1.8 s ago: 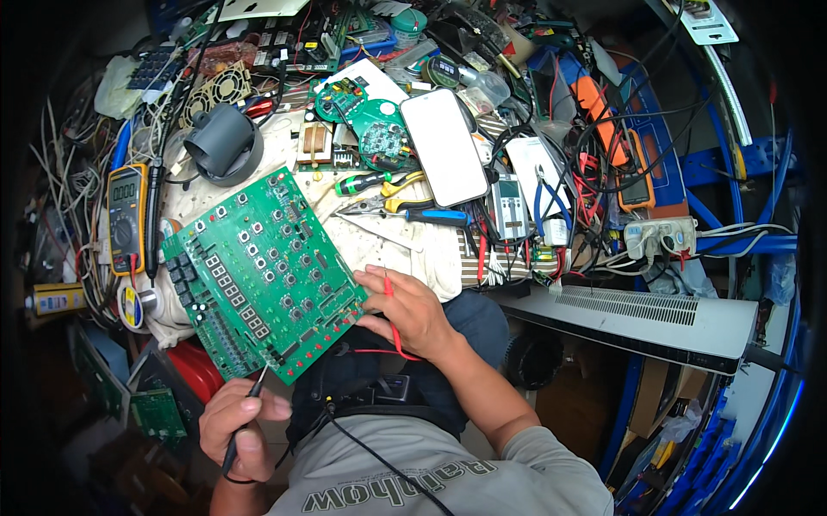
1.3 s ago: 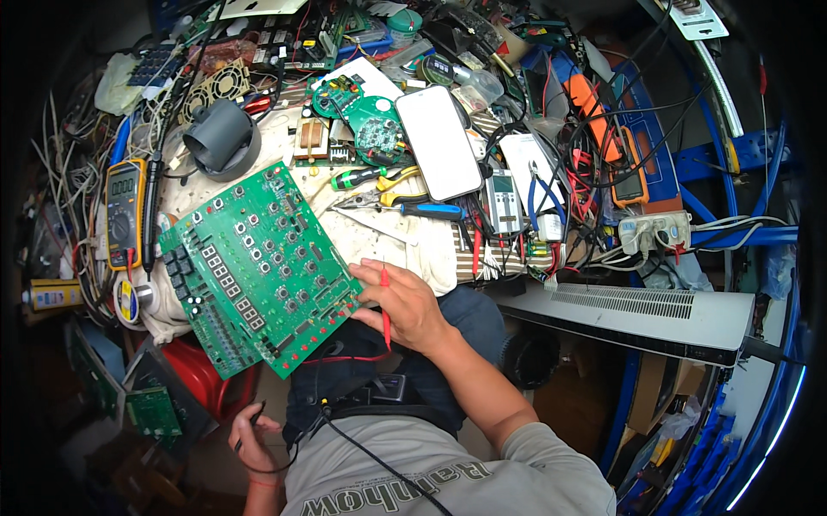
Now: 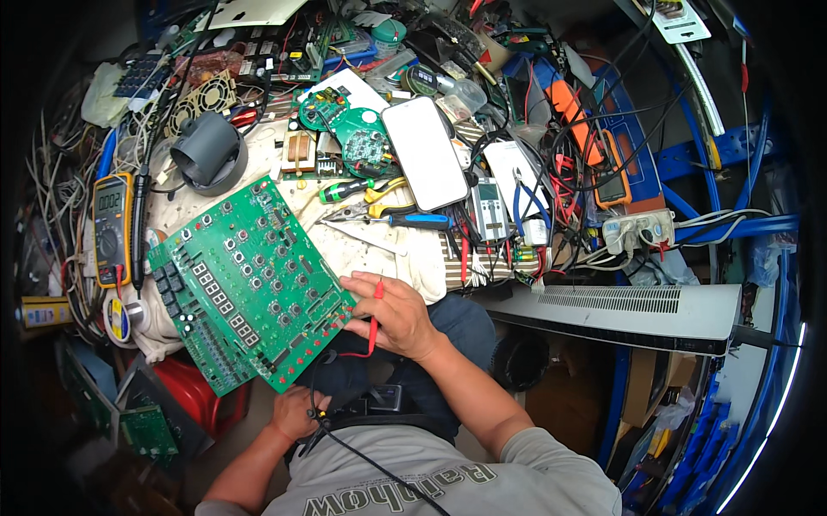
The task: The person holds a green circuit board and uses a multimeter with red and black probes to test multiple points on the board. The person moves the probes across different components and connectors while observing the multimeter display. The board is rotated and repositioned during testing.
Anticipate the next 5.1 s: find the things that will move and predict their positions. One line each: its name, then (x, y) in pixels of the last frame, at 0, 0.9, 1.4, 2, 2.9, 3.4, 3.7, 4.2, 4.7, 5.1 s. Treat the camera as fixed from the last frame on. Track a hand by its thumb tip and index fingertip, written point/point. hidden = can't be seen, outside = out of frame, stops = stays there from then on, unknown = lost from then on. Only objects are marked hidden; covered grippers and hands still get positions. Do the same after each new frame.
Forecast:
left hand: (329, 400)/(316, 406) (320, 381)/(311, 394) stops

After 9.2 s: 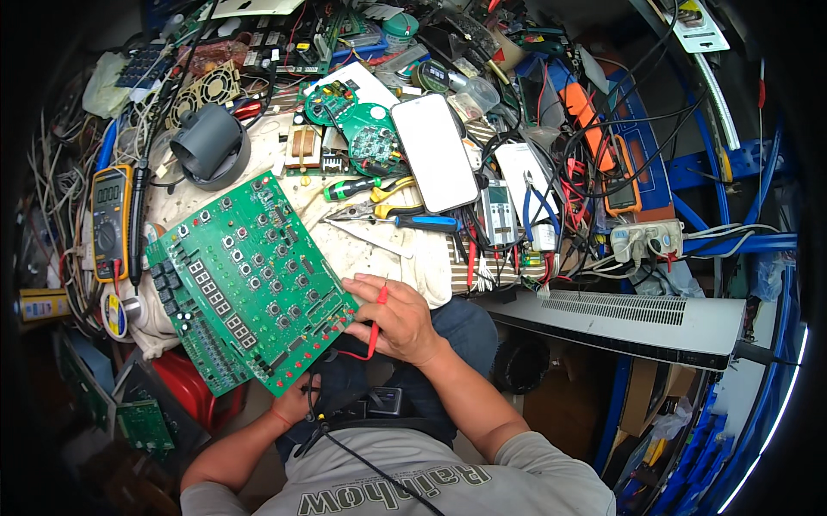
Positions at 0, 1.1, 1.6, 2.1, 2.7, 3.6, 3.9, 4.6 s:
black multimeter probe: (310, 391) (309, 392) (309, 393) (308, 393) (308, 393) (309, 392) (307, 392) (215, 499)
left hand: (317, 378)/(311, 388) (319, 377)/(308, 391) (320, 378)/(309, 391) (318, 378)/(309, 391) (319, 378)/(308, 392) (319, 378)/(308, 391) (313, 379)/(303, 390) (225, 514)/(220, 440)

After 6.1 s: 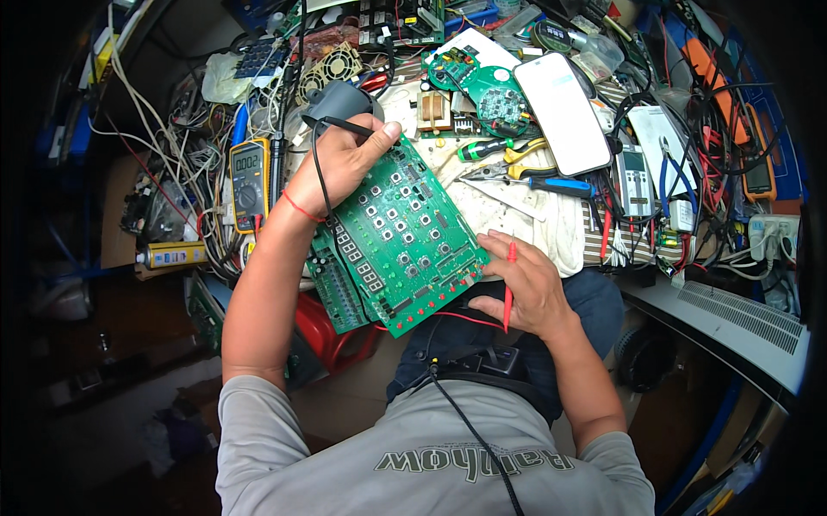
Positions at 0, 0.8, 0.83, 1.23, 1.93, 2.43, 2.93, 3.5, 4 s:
red multimeter probe: (509, 284) (508, 263) (510, 263) (510, 212) (487, 178) (479, 184) stops
black multimeter probe: (351, 128) (371, 135) (371, 135) (369, 136) (368, 138) stops
left hand: (398, 127)/(388, 145) (412, 144)/(400, 145) (412, 145)/(399, 145) (411, 146)/(397, 146) (411, 148)/(399, 148) stops
right hand: (472, 302)/(490, 270) (475, 270)/(481, 219) (479, 269)/(481, 216) (487, 200)/(484, 166) (457, 167)/(446, 166) (447, 178)/(439, 178) stops

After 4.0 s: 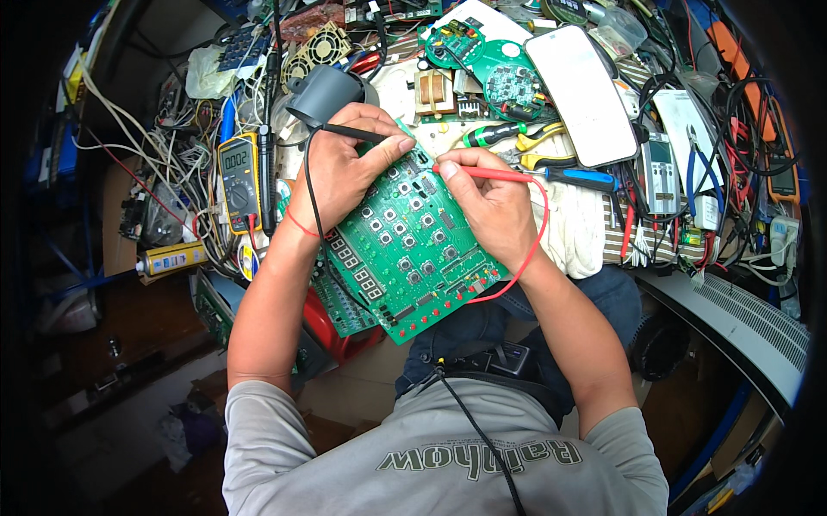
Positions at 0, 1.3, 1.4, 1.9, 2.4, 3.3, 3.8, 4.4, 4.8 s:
black multimeter probe: (358, 133) (358, 134) (358, 134) (360, 135) (378, 136) (379, 137) (378, 138) (371, 147) (371, 147)

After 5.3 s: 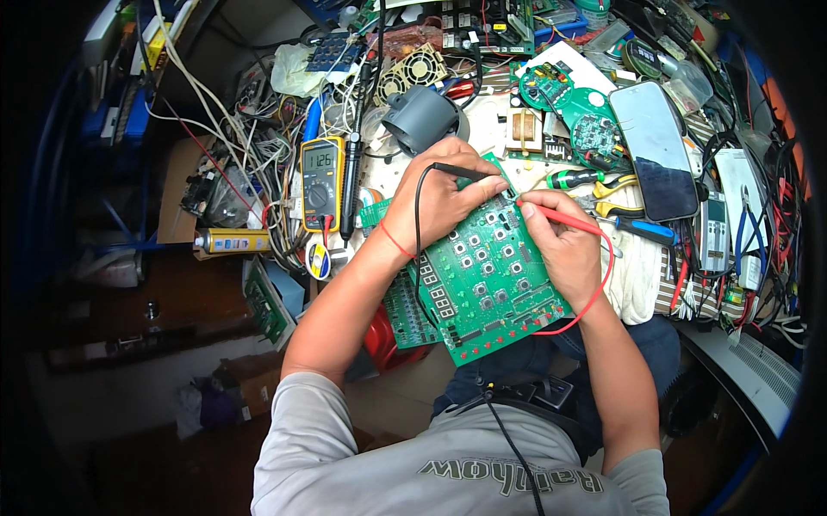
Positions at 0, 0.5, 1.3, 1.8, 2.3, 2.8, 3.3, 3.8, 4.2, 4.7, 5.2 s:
black multimeter probe: (464, 172) (465, 171) (449, 167) (428, 152) (431, 149) (436, 152) (433, 152) (429, 143) (437, 143) (439, 144) (447, 150)
left hand: (497, 186)/(494, 177) (499, 184)/(495, 174) (496, 175)/(489, 170) (476, 147)/(473, 160) (480, 145)/(480, 161) (485, 152)/(477, 166) (476, 156)/(471, 150) (466, 141)/(463, 148) (464, 135)/(467, 152) (464, 133)/(469, 154) (477, 145)/(474, 164)

